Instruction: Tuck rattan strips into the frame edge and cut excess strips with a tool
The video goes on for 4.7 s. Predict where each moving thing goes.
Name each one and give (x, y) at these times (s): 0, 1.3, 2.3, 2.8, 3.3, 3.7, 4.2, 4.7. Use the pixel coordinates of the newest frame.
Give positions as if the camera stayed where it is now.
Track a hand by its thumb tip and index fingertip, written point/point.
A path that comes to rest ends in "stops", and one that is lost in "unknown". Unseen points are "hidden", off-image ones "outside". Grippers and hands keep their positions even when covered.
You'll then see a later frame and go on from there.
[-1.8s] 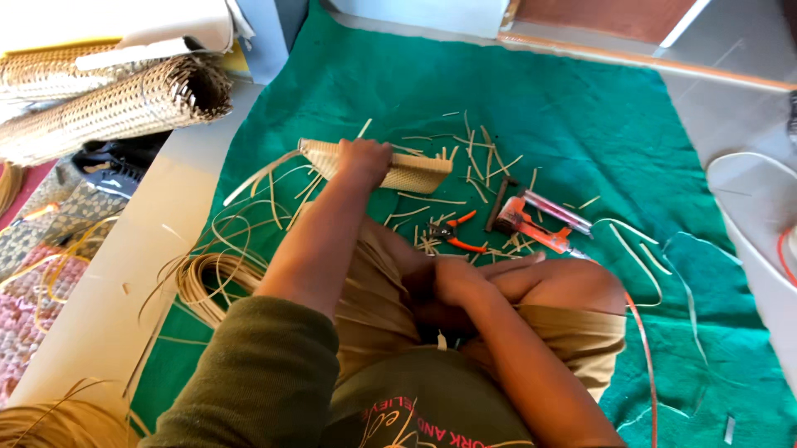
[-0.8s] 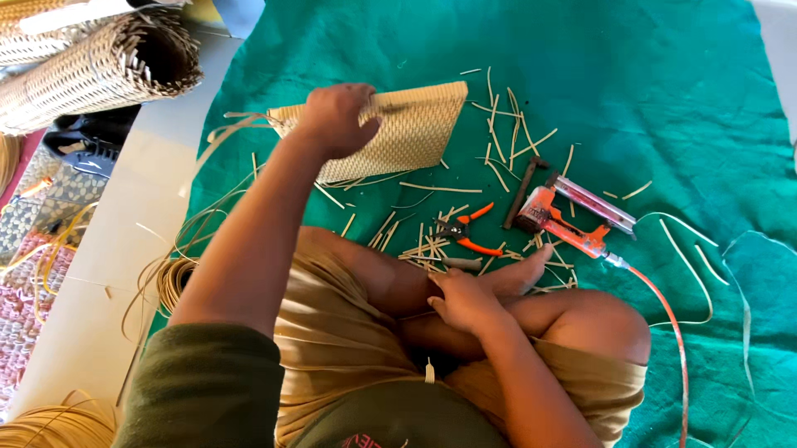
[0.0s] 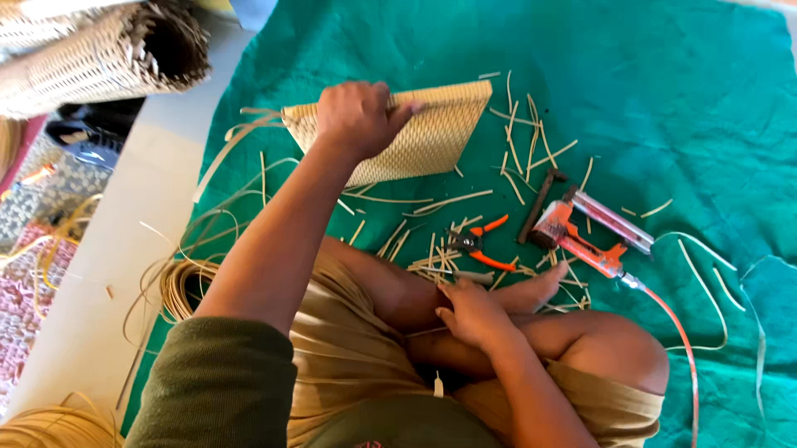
square woven rattan frame: (390, 132) (390, 137) (389, 132) (388, 124) (399, 94) (390, 151) (348, 223) (342, 202)
left hand: (420, 103)/(377, 110) (417, 117)/(385, 111) (407, 111)/(383, 101) (398, 124)/(370, 86) (330, 60)/(326, 96) (340, 179)/(361, 190) (385, 215)/(388, 219) (438, 216)/(427, 143)
right hand: (437, 310)/(439, 284) (435, 309)/(437, 283) (435, 309)/(437, 284) (436, 307)/(439, 284) (433, 283)/(444, 255) (436, 223)/(436, 211) (462, 216)/(449, 204) (442, 200)/(447, 183)

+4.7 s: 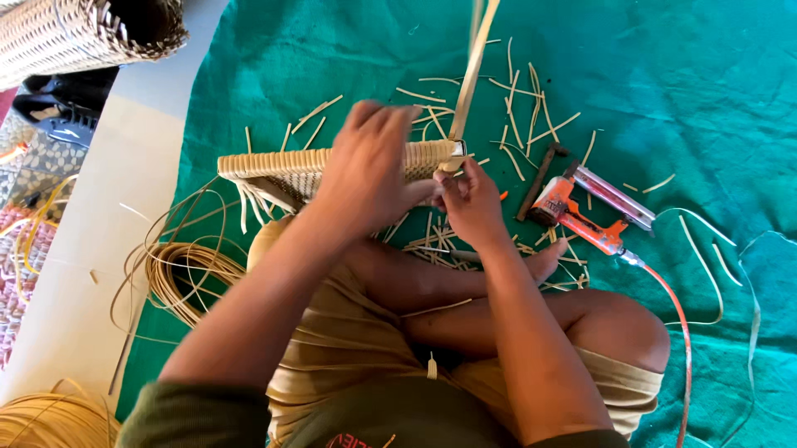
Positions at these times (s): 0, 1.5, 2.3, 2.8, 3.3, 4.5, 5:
square woven rattan frame: (334, 178) (344, 153) (339, 154) (338, 165) (339, 150) (348, 149) (345, 155)
orange-handled cutters: (480, 217) (480, 217) (480, 217) (480, 217) hidden hidden (500, 261)
left hand: (436, 192)/(424, 112) (452, 137)/(452, 111) (452, 133)/(480, 111) (449, 150)/(481, 130) (448, 134)/(476, 105) (475, 192)/(474, 179) (503, 184)/(499, 177)
right hand: (440, 175)/(445, 156) (500, 111)/(498, 85) (519, 164)/(512, 132) (500, 169)/(494, 129) (455, 159)/(453, 191) (474, 207)/(482, 186) (507, 249)/(490, 244)

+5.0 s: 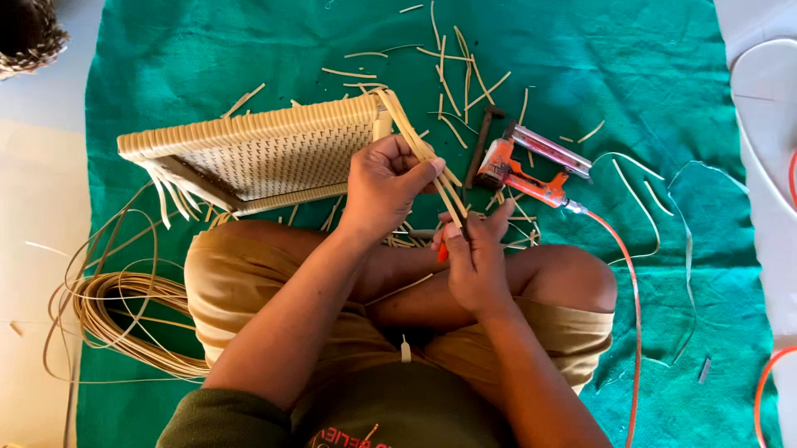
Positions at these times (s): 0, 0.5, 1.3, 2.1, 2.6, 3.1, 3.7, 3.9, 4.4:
orange-handled cutters: (448, 239) (457, 236) (472, 244) (462, 248) (467, 247) (458, 211) (446, 175) stops
left hand: (439, 161)/(434, 154) (442, 163)/(438, 157) (448, 153)/(440, 154) (447, 152)/(436, 153) (448, 156)/(439, 157) (418, 169)/(411, 163) (392, 187)/(386, 94) (369, 176)/(389, 83) (378, 129)/(391, 106)
right hand: (454, 225)/(438, 223) (458, 223)/(443, 219) (470, 234)/(451, 250) (461, 245)/(444, 267) (470, 236)/(451, 266) (454, 170)/(462, 175) (385, 169)/(379, 181) (427, 151)/(398, 168) (393, 166)/(403, 205)

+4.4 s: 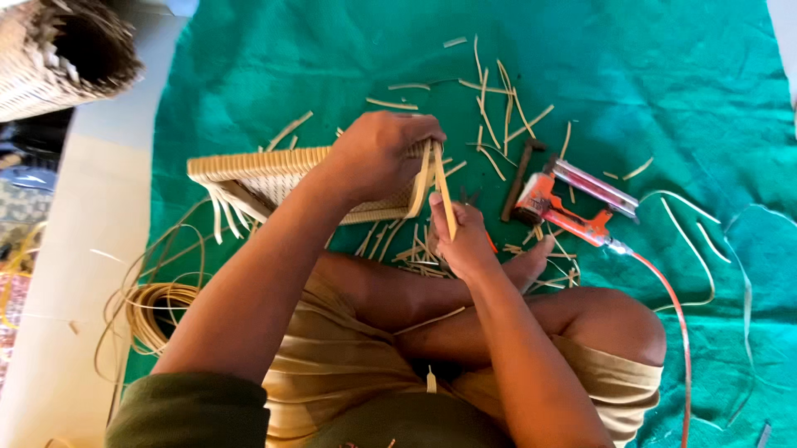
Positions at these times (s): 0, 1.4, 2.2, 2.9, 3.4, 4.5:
square woven rattan frame: (311, 184) (307, 100) (367, 128) (383, 195) (394, 199) (376, 188)
metal awl with grey handle: hidden hidden hidden (462, 194) (464, 197) (360, 129)
left hand: (423, 162)/(438, 141) (199, 77)/(200, 85) (277, 84)/(278, 76) (324, 146)/(310, 160) (296, 117)/(304, 123) (312, 112)/(309, 121)
right hand: (434, 196)/(441, 235) (453, 217)/(475, 163) (484, 234)/(478, 233) (445, 209)/(463, 217) (447, 212)/(465, 219) (366, 137)/(363, 126)

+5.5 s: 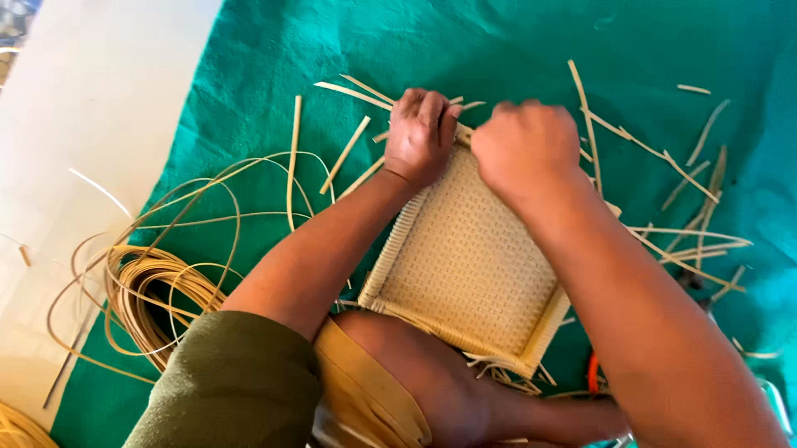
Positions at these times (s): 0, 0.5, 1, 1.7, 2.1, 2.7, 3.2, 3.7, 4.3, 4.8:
metal awl with grey handle: (486, 145) (478, 137) (499, 145) (500, 143) (499, 143) (500, 144) (501, 144) (515, 149) (523, 159) (485, 130)
left hand: (460, 107)/(446, 113) (448, 106)/(433, 114) (446, 111)/(437, 117) (461, 117)/(447, 119) (465, 124)/(454, 123) (456, 119)/(448, 123) (460, 117)/(448, 119) (467, 125)/(450, 126) (480, 132)/(463, 116) (465, 156)/(474, 135)
right hand: (489, 135)/(497, 146) (496, 149)/(483, 148) (514, 153)/(505, 140) (509, 151)/(502, 142) (520, 157)/(502, 139) (503, 152)/(503, 153) (514, 149)/(505, 145) (501, 163)/(502, 142) (512, 181)/(529, 165) (482, 141)/(497, 165)

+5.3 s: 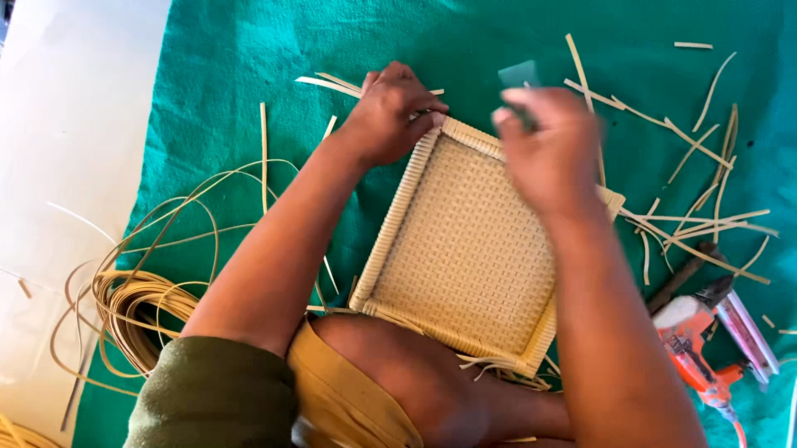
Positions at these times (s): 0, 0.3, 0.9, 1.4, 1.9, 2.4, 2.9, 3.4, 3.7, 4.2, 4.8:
metal awl with grey handle: (523, 102) (455, 136) (452, 143) (516, 82) (524, 83) (586, 78) (405, 92) (494, 74) (519, 83) (498, 128) (504, 123)
left hand: (442, 119)/(445, 111) (448, 114)/(440, 118) (446, 112)/(436, 116) (446, 111)/(435, 115) (440, 147)/(439, 117) (381, 112)/(387, 117) (385, 140)/(373, 123) (432, 92)/(431, 57) (457, 100)/(447, 111) (425, 113)/(415, 120) (428, 112)/(418, 119)
right hand: (499, 113)/(504, 92) (464, 140)/(471, 140) (469, 133)/(472, 124) (494, 56)/(469, 83) (489, 86)/(485, 101) (524, 97)/(515, 102) (411, 115)/(409, 109) (446, 88)/(447, 85) (469, 104)/(469, 116) (486, 141)/(490, 132) (477, 141)/(492, 135)

